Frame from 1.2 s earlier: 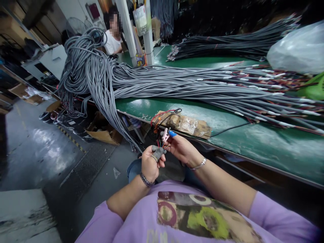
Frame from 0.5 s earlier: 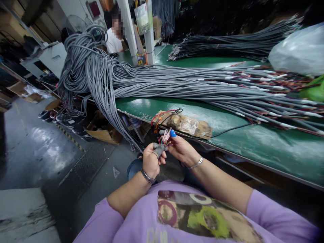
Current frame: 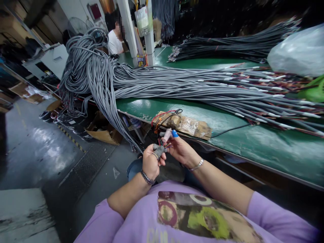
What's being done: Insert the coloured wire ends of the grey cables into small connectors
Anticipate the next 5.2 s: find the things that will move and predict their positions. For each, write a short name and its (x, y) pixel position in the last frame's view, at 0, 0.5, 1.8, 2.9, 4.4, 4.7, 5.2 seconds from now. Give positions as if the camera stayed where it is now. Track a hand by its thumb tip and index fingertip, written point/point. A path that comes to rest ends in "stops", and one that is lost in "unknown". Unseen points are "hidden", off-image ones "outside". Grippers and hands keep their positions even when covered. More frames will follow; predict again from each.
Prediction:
left hand: (163, 147)/(162, 152) (164, 153)/(162, 158) (161, 151)/(160, 157) (162, 150)/(160, 155) (164, 149)/(162, 155) (162, 146)/(162, 151) (166, 147)/(164, 152)
right hand: (172, 130)/(166, 137) (162, 150)/(163, 148) (167, 144)/(166, 147) (167, 144)/(168, 149) (169, 131)/(166, 135) (174, 131)/(167, 138) (172, 129)/(166, 136)

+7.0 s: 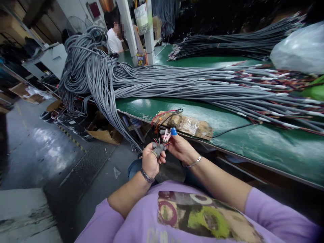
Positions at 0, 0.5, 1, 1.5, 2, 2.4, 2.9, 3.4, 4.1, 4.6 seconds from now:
grey cable with coloured wire ends: (159, 145) (159, 149) (160, 152) (160, 153) (157, 149) (159, 147) (161, 147) (159, 150) (160, 147) (161, 152)
left hand: (162, 145)/(161, 149) (163, 149)/(161, 155) (167, 152)/(165, 155) (167, 153)/(165, 156) (159, 149)/(160, 151) (163, 146)/(164, 150) (166, 146)/(165, 150) (164, 149)/(163, 154) (164, 146)/(164, 149) (167, 153)/(165, 157)
right hand: (171, 127)/(164, 134) (170, 137)/(165, 145) (168, 147)/(167, 150) (164, 151)/(167, 152) (171, 135)/(169, 140) (172, 131)/(167, 141) (172, 128)/(166, 135) (173, 130)/(166, 138) (172, 129)/(164, 138) (163, 150)/(165, 151)

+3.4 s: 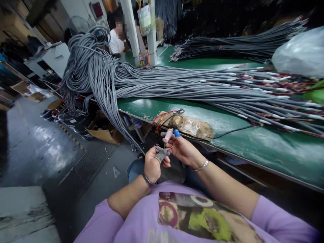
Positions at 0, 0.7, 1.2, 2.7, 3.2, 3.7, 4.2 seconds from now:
right hand: (174, 130)/(167, 138) (174, 130)/(165, 138) (164, 150)/(166, 152) (163, 147)/(165, 149) (162, 147)/(167, 150) (168, 144)/(167, 147) (165, 147)/(168, 149)

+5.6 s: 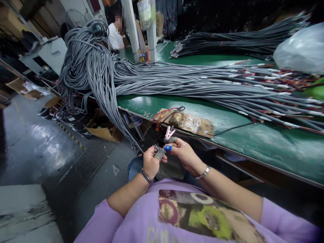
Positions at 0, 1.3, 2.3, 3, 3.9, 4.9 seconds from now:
left hand: (164, 149)/(163, 152) (169, 155)/(169, 153) (167, 151)/(166, 155) (163, 149)/(164, 152) (165, 151)/(164, 154) (171, 155)/(169, 157)
right hand: (164, 147)/(168, 143) (166, 148)/(170, 143) (168, 150)/(165, 148) (172, 144)/(175, 147) (166, 148)/(168, 143) (166, 149)/(167, 145)

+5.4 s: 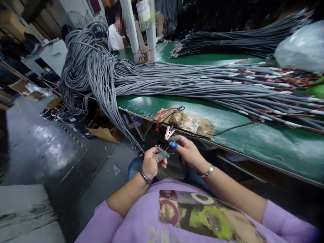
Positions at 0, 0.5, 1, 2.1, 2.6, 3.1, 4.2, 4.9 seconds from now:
grey cable with coloured wire ends: (160, 151) (160, 144) (162, 144) (161, 143) (158, 144) (160, 143) (130, 146) hidden
left hand: (167, 152)/(166, 155) (165, 145)/(165, 148) (167, 145)/(167, 148) (166, 143)/(166, 145) (162, 144)/(162, 146) (163, 143)/(163, 141) (135, 147)/(137, 146) (140, 120)/(139, 116)
right hand: (170, 143)/(171, 142) (172, 130)/(167, 138) (173, 125)/(167, 133) (173, 125)/(167, 132) (173, 126)/(165, 133) (172, 124)/(167, 131) (183, 142)/(181, 145) (207, 109)/(206, 111)

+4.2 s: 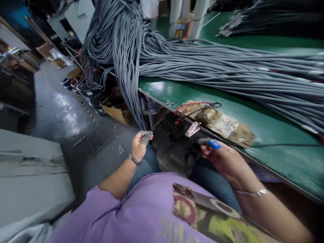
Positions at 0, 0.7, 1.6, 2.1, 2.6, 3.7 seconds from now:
large bundle of grey cables: (195, 62) (195, 62) (195, 62) (205, 58) (205, 55) (232, 51)
left hand: (150, 134)/(151, 133) (162, 106)/(161, 101) (166, 75)/(159, 62) (159, 83)/(155, 77) (162, 81)/(162, 74) (177, 58)/(187, 37)
right hand: (210, 142)/(204, 144) (259, 110)/(253, 113) (265, 104)/(252, 109) (273, 101)/(255, 106) (278, 98)/(263, 106) (263, 103)/(251, 111)

